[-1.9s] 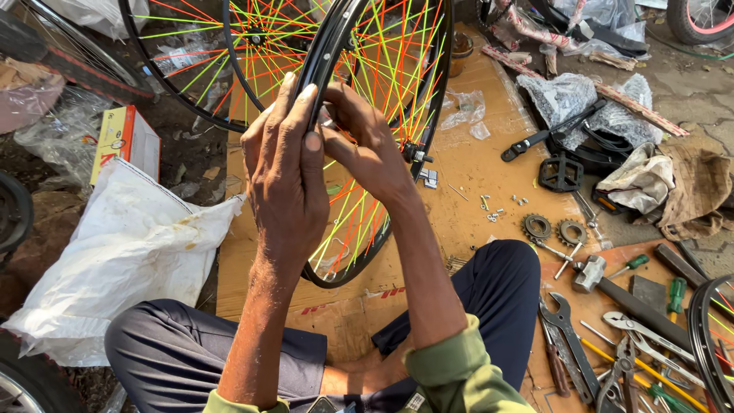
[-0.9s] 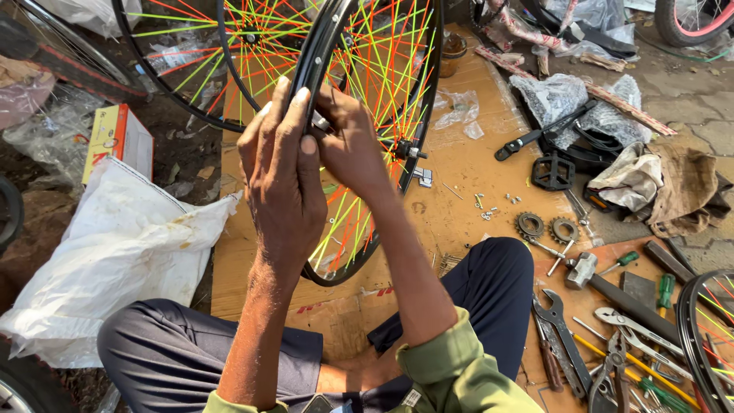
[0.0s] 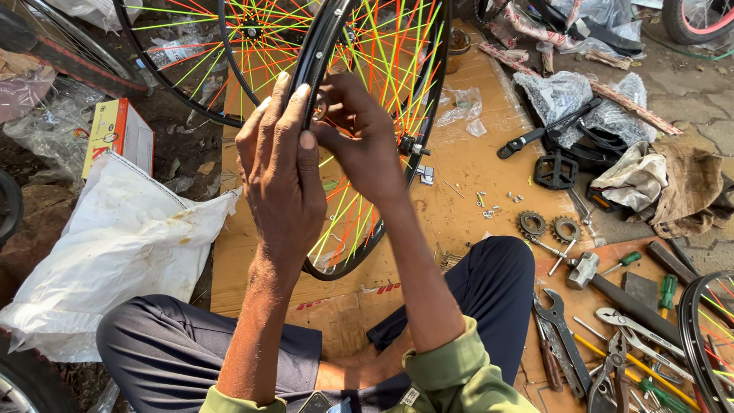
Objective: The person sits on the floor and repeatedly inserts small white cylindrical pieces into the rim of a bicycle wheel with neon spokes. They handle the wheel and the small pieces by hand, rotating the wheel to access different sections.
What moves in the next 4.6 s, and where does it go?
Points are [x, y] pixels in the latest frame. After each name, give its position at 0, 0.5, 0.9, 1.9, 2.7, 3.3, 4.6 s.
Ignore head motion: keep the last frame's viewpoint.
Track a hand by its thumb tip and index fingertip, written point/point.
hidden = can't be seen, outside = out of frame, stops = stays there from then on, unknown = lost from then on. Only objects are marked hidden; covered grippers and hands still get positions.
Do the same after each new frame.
small round silver spoke wrench: [319, 109] [329, 114] [333, 130] [316, 109] [316, 113] [314, 117] [352, 95]
left hand: [303, 134]/[301, 90] [310, 137]/[310, 92] [316, 139]/[313, 100] [286, 171]/[280, 135] [292, 166]/[278, 126] [293, 100]/[302, 67] [304, 113]/[311, 78]
right hand: [311, 128]/[316, 93] [325, 124]/[332, 109] [327, 142]/[334, 131] [306, 112]/[313, 99] [296, 134]/[324, 135] [317, 114]/[322, 126] [348, 110]/[364, 79]

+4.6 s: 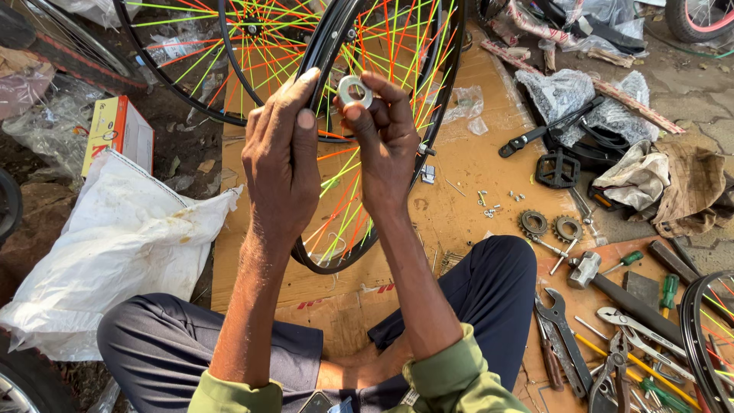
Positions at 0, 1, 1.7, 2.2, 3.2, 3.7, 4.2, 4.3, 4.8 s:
small round silver spoke wrench: [354, 93] [327, 99] [338, 96] [344, 91] [347, 98] [345, 93] [341, 100] [345, 97] [361, 96]
left hand: [306, 111]/[313, 76] [304, 116]/[311, 80] [314, 120]/[300, 75] [321, 122]/[304, 76] [306, 130]/[290, 93] [308, 162]/[291, 124] [305, 163]/[286, 126] [307, 165]/[288, 129] [328, 100]/[325, 53]
right hand: [350, 108]/[366, 77] [313, 109]/[311, 84] [349, 93]/[332, 87] [324, 110]/[348, 112] [334, 124]/[363, 93] [337, 117]/[345, 67] [326, 131]/[341, 88] [342, 116]/[355, 91] [371, 107]/[374, 77]

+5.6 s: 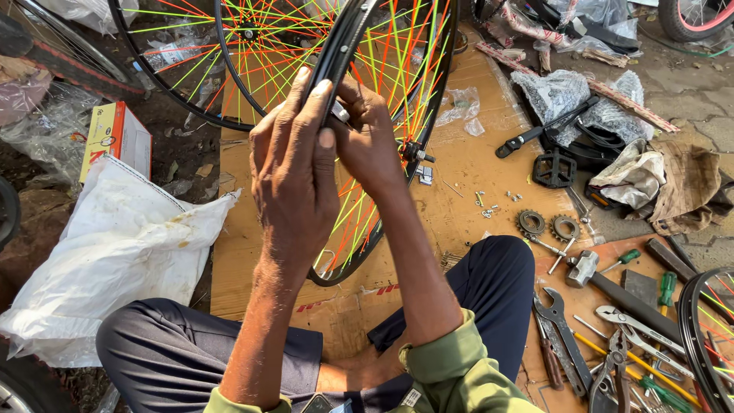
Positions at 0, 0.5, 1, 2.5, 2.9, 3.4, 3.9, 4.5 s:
small round silver spoke wrench: [339, 112] [327, 106] [329, 109] [321, 107] [339, 114] [339, 84] [332, 100] [325, 96]
left hand: [323, 131]/[322, 87] [306, 135]/[302, 93] [299, 140]/[292, 98] [297, 171]/[289, 134] [322, 150]/[291, 103] [319, 105]/[319, 57] [313, 121]/[310, 82] [307, 125]/[300, 80]
right hand: [316, 111]/[311, 80] [319, 115]/[338, 105] [327, 135]/[344, 103] [320, 123]/[348, 126] [318, 132]/[344, 133] [338, 106]/[341, 66] [318, 103]/[327, 80] [313, 101]/[340, 88]

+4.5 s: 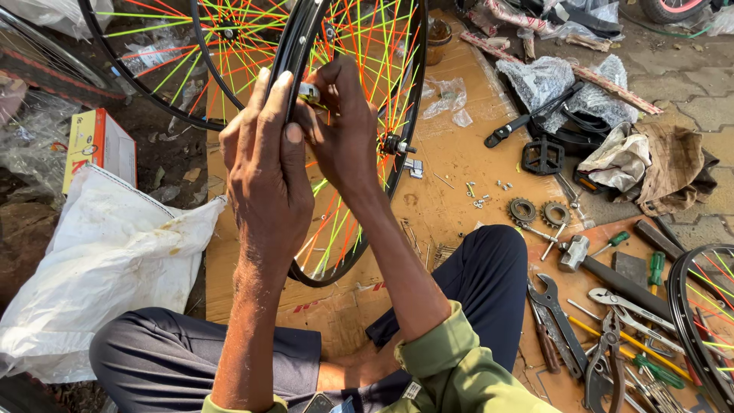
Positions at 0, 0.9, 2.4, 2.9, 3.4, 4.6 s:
small round silver spoke wrench: [310, 94] [314, 89] [326, 107] [341, 99] [317, 102] [311, 121]
left hand: [291, 125]/[282, 78] [287, 166]/[279, 121] [324, 121]/[298, 61] [312, 126]/[300, 69] [302, 142]/[296, 94] [294, 159]/[246, 111]
right hand: [298, 100]/[324, 85] [308, 110]/[313, 62] [325, 135]/[349, 132] [333, 125]/[348, 88] [312, 128]/[315, 76] [297, 128]/[289, 102]

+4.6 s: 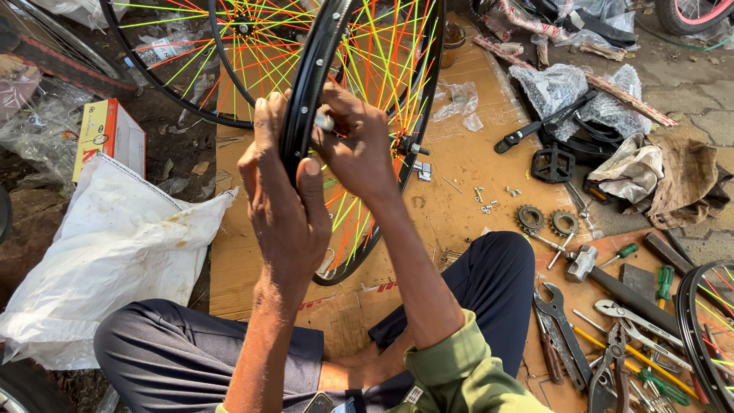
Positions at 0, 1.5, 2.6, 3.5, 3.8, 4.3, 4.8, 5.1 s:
black bicycle wheel with neon spokes: [365, 131] [376, 126] [375, 129] [380, 126] [379, 125] [384, 121] [382, 122] [370, 123]
small round silver spoke wrench: [323, 119] [336, 129] [368, 109] [345, 122] [341, 120] [349, 118] [350, 117] [319, 107]
left hand: [307, 157]/[261, 107] [325, 163]/[291, 113] [330, 172]/[295, 126] [323, 188]/[297, 155] [319, 192]/[286, 152] [322, 194]/[291, 153] [323, 191]/[289, 144] [304, 125]/[300, 110]
right hand: [309, 126]/[303, 99] [325, 143]/[326, 104] [376, 116]/[383, 95] [318, 119]/[315, 101] [341, 127]/[358, 115] [348, 141]/[353, 109] [327, 146]/[353, 136] [332, 99]/[321, 117]

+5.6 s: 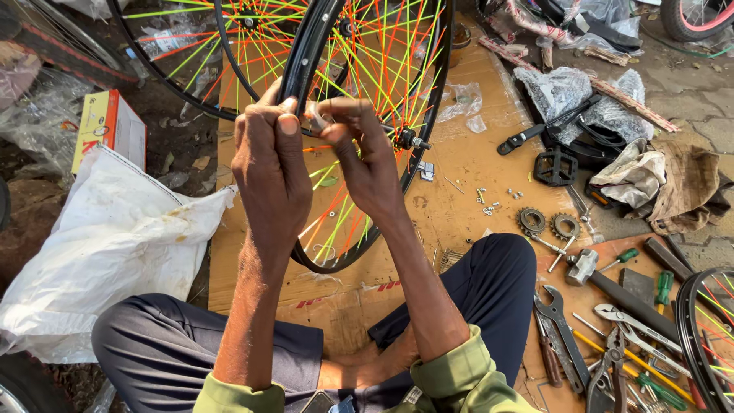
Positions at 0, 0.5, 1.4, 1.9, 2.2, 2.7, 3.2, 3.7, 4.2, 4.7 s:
small round silver spoke wrench: [318, 117] [320, 115] [325, 93] [327, 99] [332, 100] [331, 135] [320, 137] [352, 98] [320, 105] [330, 112]
left hand: [289, 116]/[293, 119] [298, 121]/[293, 126] [301, 140]/[298, 142] [301, 143]/[297, 150] [301, 142]/[302, 139] [300, 139]/[295, 141] [304, 148]/[299, 149] [299, 177]/[293, 176] [298, 106]/[296, 98] [306, 114]/[305, 107]
right hand: [328, 127]/[328, 112] [300, 135]/[338, 146] [321, 116]/[329, 65] [338, 104]/[319, 82] [313, 118]/[336, 74] [320, 155]/[332, 128] [317, 163]/[342, 157] [352, 111]/[350, 77] [314, 133]/[324, 85] [334, 122]/[336, 110]

